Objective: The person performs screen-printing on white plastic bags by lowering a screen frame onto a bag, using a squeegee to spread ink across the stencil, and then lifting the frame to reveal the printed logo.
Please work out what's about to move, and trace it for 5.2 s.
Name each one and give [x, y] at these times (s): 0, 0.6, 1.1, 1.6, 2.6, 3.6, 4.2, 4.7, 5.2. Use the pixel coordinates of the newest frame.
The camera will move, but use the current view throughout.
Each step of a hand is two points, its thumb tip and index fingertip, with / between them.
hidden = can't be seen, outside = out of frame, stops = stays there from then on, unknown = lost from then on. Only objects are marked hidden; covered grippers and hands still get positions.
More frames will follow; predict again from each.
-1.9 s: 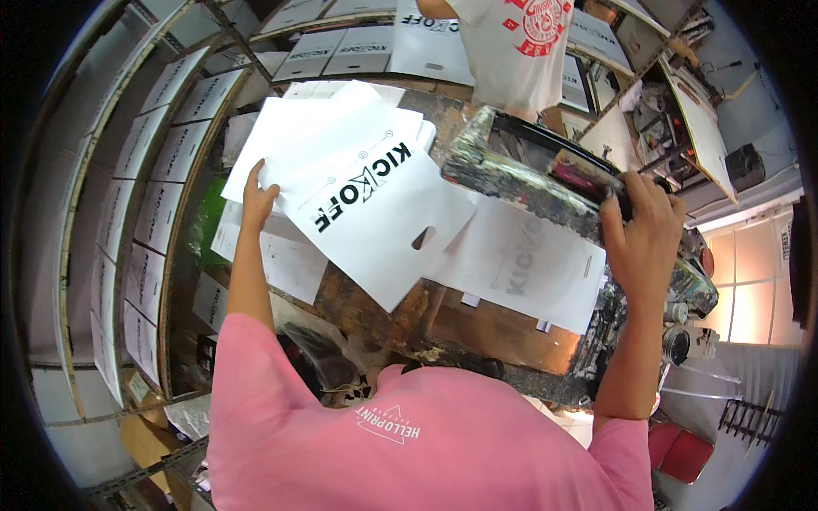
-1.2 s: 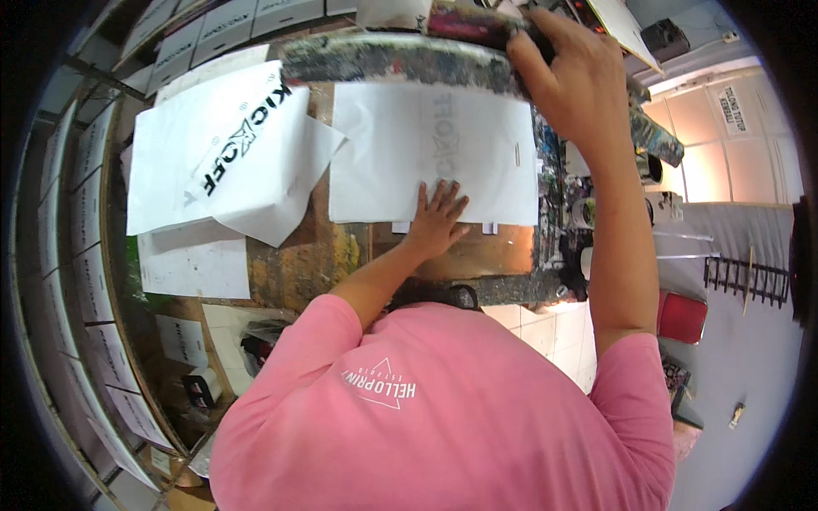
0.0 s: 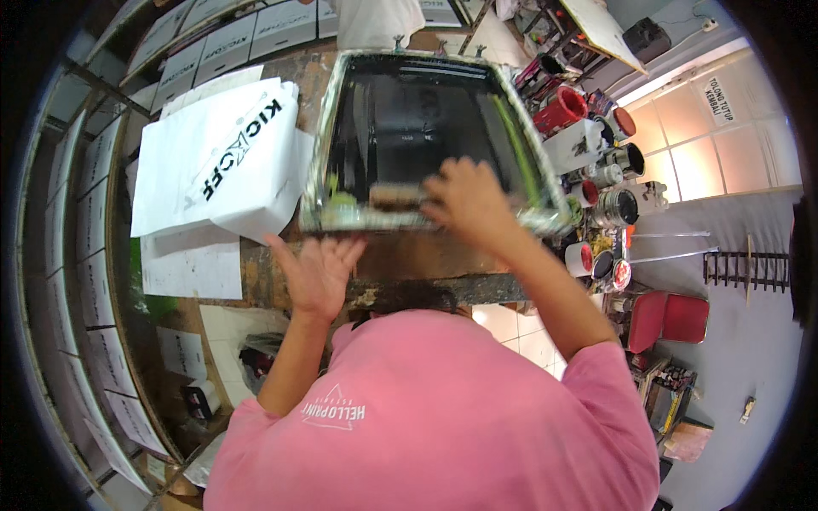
ink-stained screen printing frame: [428, 143] [423, 152] [423, 152] [427, 148] [428, 81] [433, 104] [422, 150] stops
wooden squeegee: [435, 199] [421, 162] [422, 92] [440, 213] [417, 37] [423, 108] [425, 209] [421, 90] [436, 186]
white KICKOFF plastic bag: hidden hidden hidden hidden [426, 155] [237, 159] stops
left hand: [264, 234]/[325, 217] [310, 247]/[341, 262] [307, 249]/[346, 256] [299, 246]/[338, 249] [384, 175]/[364, 149] [295, 203]/[299, 163] [314, 241]/[349, 252] [309, 249]/[345, 257] [299, 247]/[338, 254]
right hand: [428, 205]/[431, 176] [405, 176]/[407, 158] [402, 95]/[408, 88] [420, 218]/[431, 199] [443, 42]/[465, 33] [441, 127]/[462, 74] [413, 224]/[413, 203] [403, 93]/[410, 86] [418, 191]/[429, 175]

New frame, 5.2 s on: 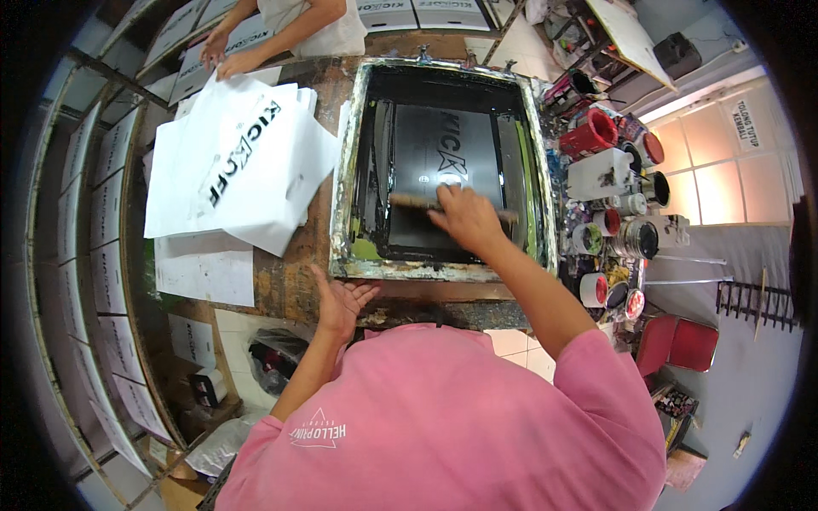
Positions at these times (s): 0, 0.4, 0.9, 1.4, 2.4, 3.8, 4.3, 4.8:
ink-stained screen printing frame: [442, 169] [457, 131] [465, 95] [460, 94] [443, 170] [470, 94] [465, 97] [458, 109]
wooden squeegee: [452, 210] [451, 147] [447, 64] [445, 50] [444, 265] [456, 74] [451, 71] [443, 79]
white KICKOFF plastic bag: [437, 220] [437, 220] [430, 185] [364, 192] [215, 183] stops
white KICKOFF plastic bag: hidden hidden hidden [500, 190] hidden [434, 178] [437, 178] [437, 189]
left hand: [310, 266]/[350, 269] [332, 226]/[353, 187] [410, 235]/[375, 201] [264, 216]/[240, 186] [329, 256]/[369, 261] [453, 237]/[452, 209] [453, 239]/[453, 212] [502, 268]/[508, 232]
right hand: [433, 214]/[446, 198] [459, 160]/[481, 146] [476, 70]/[499, 65] [472, 53]/[499, 48] [431, 277]/[433, 254] [482, 80]/[496, 64] [481, 76]/[509, 86] [469, 81]/[501, 86]

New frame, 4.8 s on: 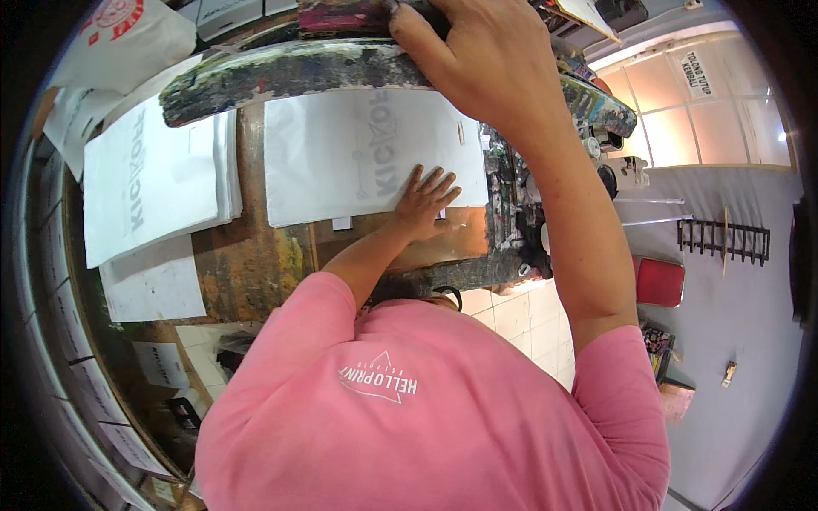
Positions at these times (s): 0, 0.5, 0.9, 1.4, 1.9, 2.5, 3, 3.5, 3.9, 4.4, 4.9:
ink-stained screen printing frame: [390, 61] [389, 51] [395, 67] [381, 136] [381, 136] [384, 137] [391, 86] [389, 64] [390, 55] [389, 59] [395, 93]
wooden squeegee: [371, 15] [371, 4] [376, 28] [392, 232] [376, 86] [390, 162] [379, 79] [367, 10] outside [369, 21] [383, 99]
white KICKOFF plastic bag: [376, 153] [375, 148] [373, 167] [373, 167] [373, 167] [373, 167] [373, 167] [375, 158] [325, 168] [198, 199] [184, 213]
left hand: [456, 226]/[458, 188] [454, 228]/[458, 193] [374, 211]/[353, 148] [267, 241]/[307, 249] [267, 250]/[303, 256] [257, 257]/[295, 256] [310, 202]/[288, 164] [348, 199]/[311, 171] [220, 213]/[193, 190] [122, 236]/[108, 230] [247, 231]/[273, 179]
right hand: [403, 11]/[441, 18] outside/[445, 9] [409, 38]/outside [379, 247]/[377, 221] [358, 97]/[363, 83] [371, 173]/[380, 154] [398, 87]/[429, 72] [403, 7]/[441, 8] outside [410, 21]/[438, 2] [398, 123]/[424, 65]

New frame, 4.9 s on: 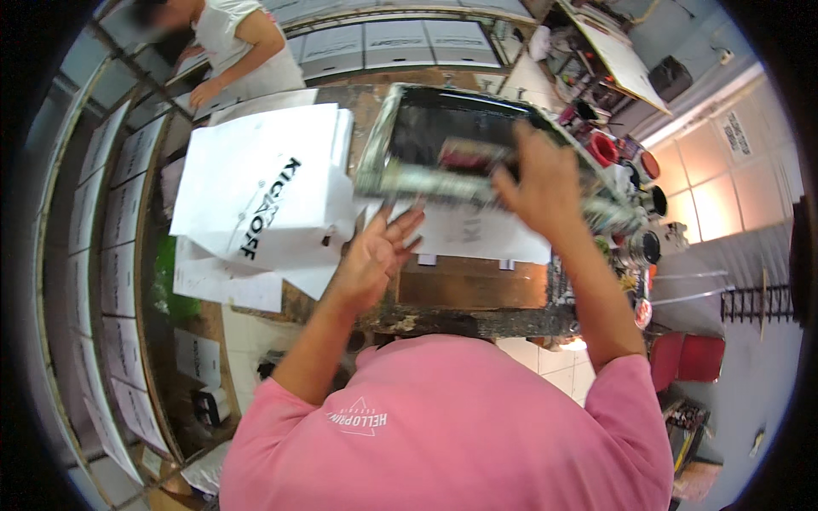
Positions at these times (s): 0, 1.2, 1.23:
ink-stained screen printing frame: [492, 156] [466, 197] [466, 197]
wooden squeegee: [488, 157] [469, 141] [469, 145]
left hand: [368, 232]/[387, 203] [360, 269]/[395, 280] [360, 268]/[396, 279]
right hand: [497, 176]/[517, 137] [453, 145]/[460, 136] [454, 149]/[461, 139]

